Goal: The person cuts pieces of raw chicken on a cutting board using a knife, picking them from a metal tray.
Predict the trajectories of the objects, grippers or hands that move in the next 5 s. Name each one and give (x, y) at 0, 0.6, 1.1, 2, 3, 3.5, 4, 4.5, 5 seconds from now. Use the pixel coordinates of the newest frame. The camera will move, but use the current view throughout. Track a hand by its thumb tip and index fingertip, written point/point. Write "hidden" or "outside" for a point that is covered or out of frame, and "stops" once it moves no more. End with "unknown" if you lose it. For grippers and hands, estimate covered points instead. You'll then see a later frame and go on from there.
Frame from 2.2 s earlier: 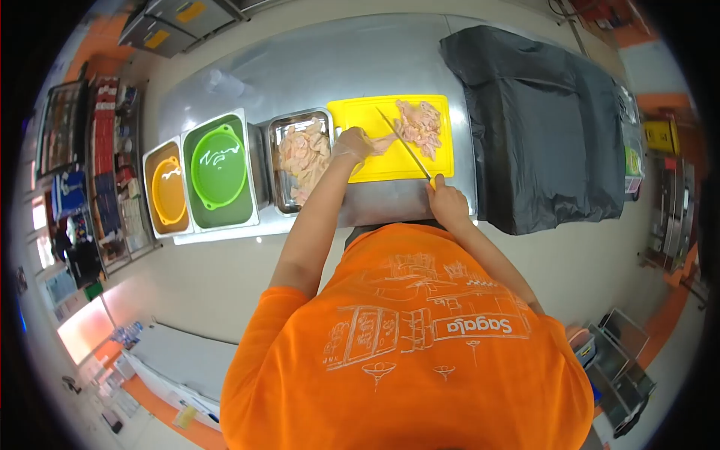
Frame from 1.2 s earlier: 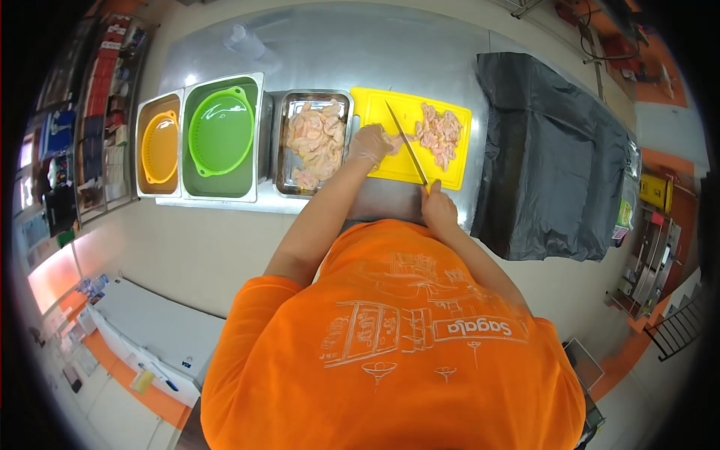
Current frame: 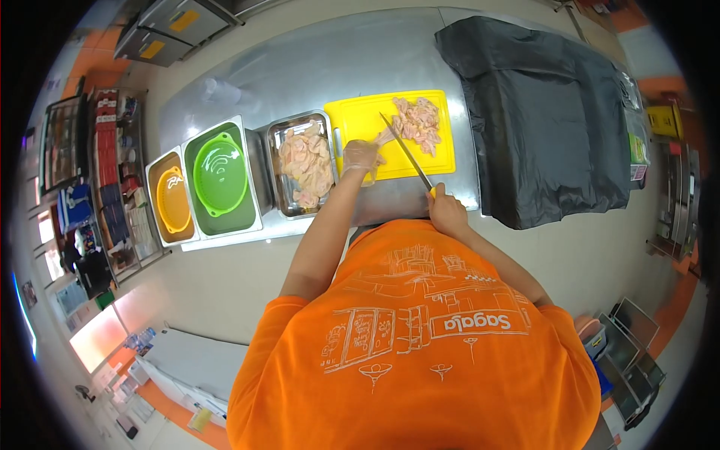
yellow-handled knife: (409, 156) (396, 151) (401, 152) (418, 144) (429, 151) (412, 167) (412, 166) (414, 165) (421, 162)
raw chicken piece: (381, 142) (375, 147) (376, 151) (379, 148) (385, 148) (381, 144) (370, 146) (367, 141) (367, 140)
left hand: (383, 150)/(378, 157) (379, 147)/(373, 158) (374, 145)/(376, 153) (377, 147)/(379, 151) (390, 151)/(381, 142) (379, 149)/(379, 153) (356, 151)/(360, 157) (351, 139)/(355, 140) (360, 142)/(356, 138)
right hand: (429, 195)/(440, 195) (418, 189)/(431, 187) (424, 187)/(437, 183) (435, 189)/(447, 187) (446, 193)/(457, 193) (436, 203)/(446, 201) (438, 202)/(448, 199) stops

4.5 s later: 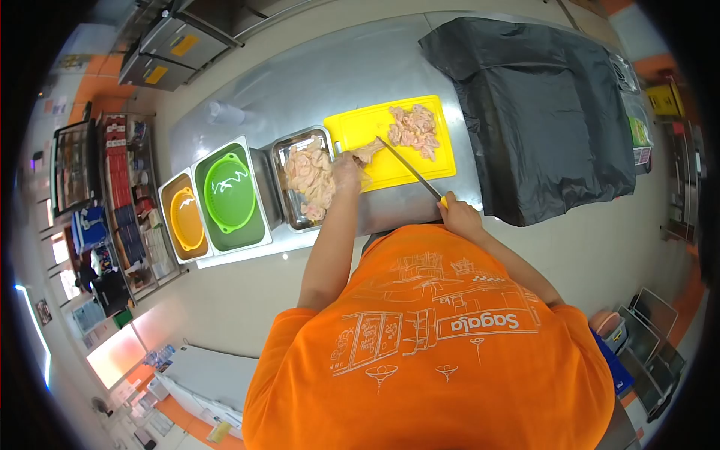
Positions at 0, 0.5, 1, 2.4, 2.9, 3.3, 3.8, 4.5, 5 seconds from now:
yellow-handled knife: (413, 171) (419, 167) hidden (429, 162) (423, 165) (419, 168) (405, 168) (401, 169) (412, 151)
raw chicken piece: (367, 152) (366, 151) (366, 151) (369, 160) (385, 149) (378, 153) (374, 157) (373, 160) (376, 152)
left hand: (351, 152)/(355, 152) (359, 153)/(355, 149) (368, 164)/(369, 144) (363, 151)/(366, 153) (383, 144)/(377, 145) (374, 146)/(363, 153) (370, 149)/(359, 158) (371, 158)/(362, 165) (378, 146)/(377, 148)

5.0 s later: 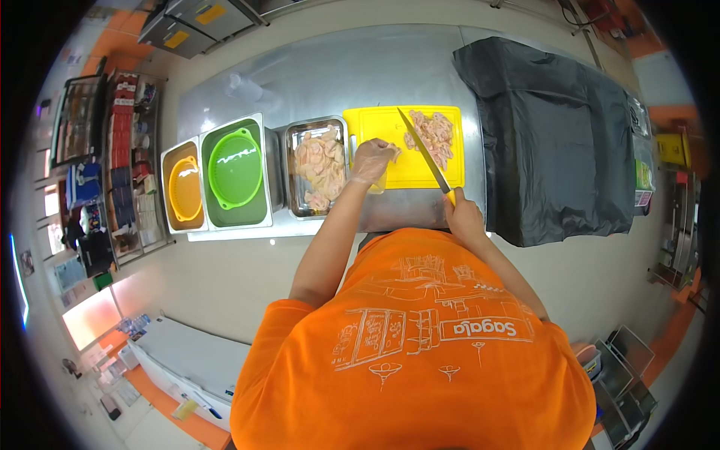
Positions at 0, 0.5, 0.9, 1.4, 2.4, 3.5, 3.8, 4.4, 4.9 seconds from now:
yellow-handled knife: (428, 157) (432, 163) (426, 167) (413, 167) (433, 173) (387, 157) (417, 174) (409, 172) (396, 156)
left hand: (396, 147)/(394, 148) (390, 155)/(389, 160) (386, 163)/(380, 167) (387, 162)/(378, 167) (399, 153)/(397, 165) (382, 167)/(378, 171) (380, 169)/(378, 172) (397, 162)/(385, 166) (389, 157)/(381, 166)
right hand: (446, 199)/(456, 199) (449, 205)/(459, 206) (445, 205)/(455, 205) (434, 201)/(447, 198) (449, 213)/(461, 212) (410, 186)/(423, 182) (440, 208)/(450, 208) (432, 206)/(444, 206) (419, 186)/(432, 183)

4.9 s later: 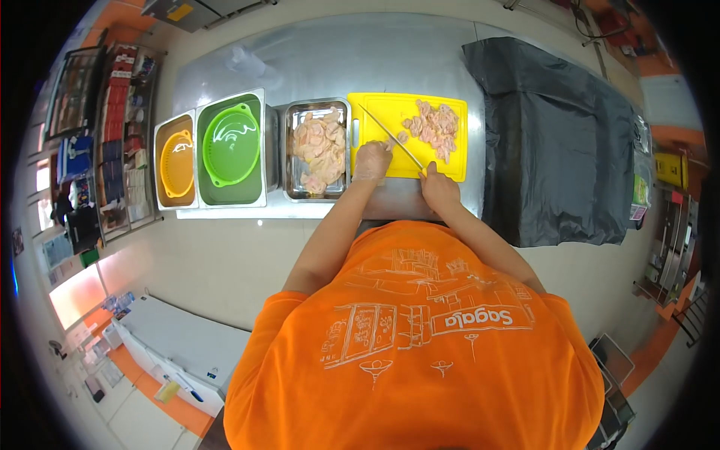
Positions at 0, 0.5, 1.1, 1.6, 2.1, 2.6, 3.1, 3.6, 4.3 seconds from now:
yellow-handled knife: (399, 144) (415, 152) (395, 140) (409, 153) (415, 161) (437, 157) stops
raw chicken piece: hidden hidden hidden hidden hidden hidden (312, 185) (307, 183) (406, 144)
left hand: (391, 144)/(382, 153) (388, 147)/(381, 153) (386, 153)/(382, 158) (384, 153)/(383, 155) (384, 161)/(382, 165) (404, 171)/(401, 151) (310, 184)/(310, 182) (305, 180)/(300, 183) (385, 147)/(378, 142)
right hand: (420, 177)/(433, 174) (436, 188)/(446, 187) (418, 170)/(430, 168) (432, 188)/(444, 182) (442, 200)/(454, 198) (447, 199)/(458, 199) stops

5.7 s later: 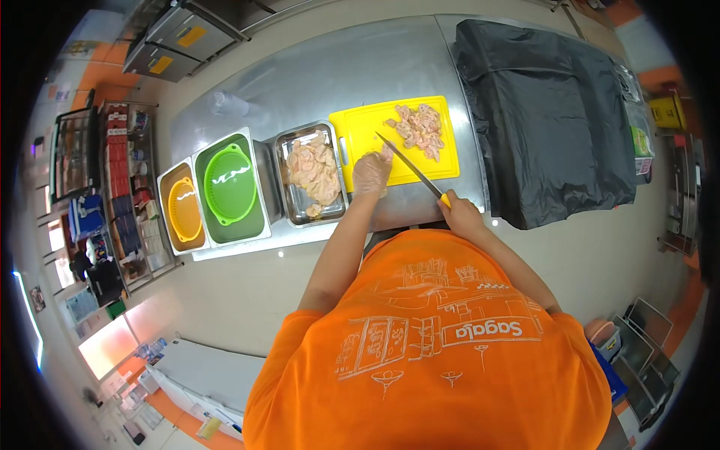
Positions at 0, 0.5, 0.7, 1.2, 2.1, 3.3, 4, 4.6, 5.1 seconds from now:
yellow-handled knife: (414, 170) (416, 166) (419, 163) (427, 159) (424, 163) (428, 183) (429, 180) stops
raw chicken piece: (387, 153) (381, 152) (367, 148) (390, 158) (391, 138) (382, 152) (376, 141) (373, 134) (366, 141)
left hand: (389, 158)/(381, 165) (377, 157)/(375, 160) (364, 145)/(365, 145) (384, 146)/(384, 149) (388, 143)/(383, 143) (394, 136)/(381, 144) (363, 136)/(363, 136) (362, 124)/(364, 121) (354, 132)/(352, 132)
right hand: (441, 203)/(451, 201) (441, 202)/(450, 199) (442, 198)/(452, 196) (446, 195)/(456, 193) (447, 204)/(457, 202) (445, 216)/(452, 216) (449, 216)/(453, 214) stops

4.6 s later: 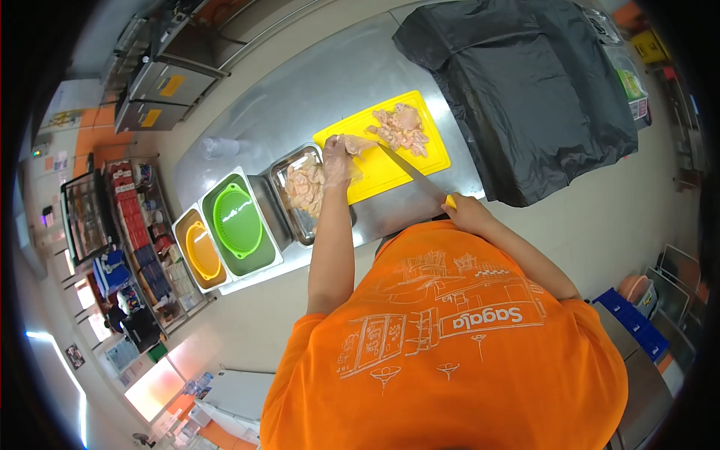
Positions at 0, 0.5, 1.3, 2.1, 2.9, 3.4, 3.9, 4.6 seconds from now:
yellow-handled knife: (417, 174) (418, 174) (434, 169) (423, 185) (409, 162) (408, 165) (395, 169) (413, 182)
raw chicken piece: (356, 145) (352, 153) (370, 144) (370, 156) (366, 154) (363, 159) (362, 167) (366, 163)
left hand: (343, 139)/(344, 136) (338, 148)/(337, 148) (357, 147)/(356, 147) (354, 164)/(361, 168) (354, 156)/(355, 158) (348, 164)/(347, 166) (348, 176)/(348, 178) (356, 159)/(350, 162)
right hand: (444, 207)/(450, 204) (446, 206)/(453, 202) (460, 208)/(471, 205) (450, 215)/(461, 211) (438, 193)/(448, 190) (436, 200)/(446, 195) (429, 200)/(439, 195) (441, 213)/(453, 204)

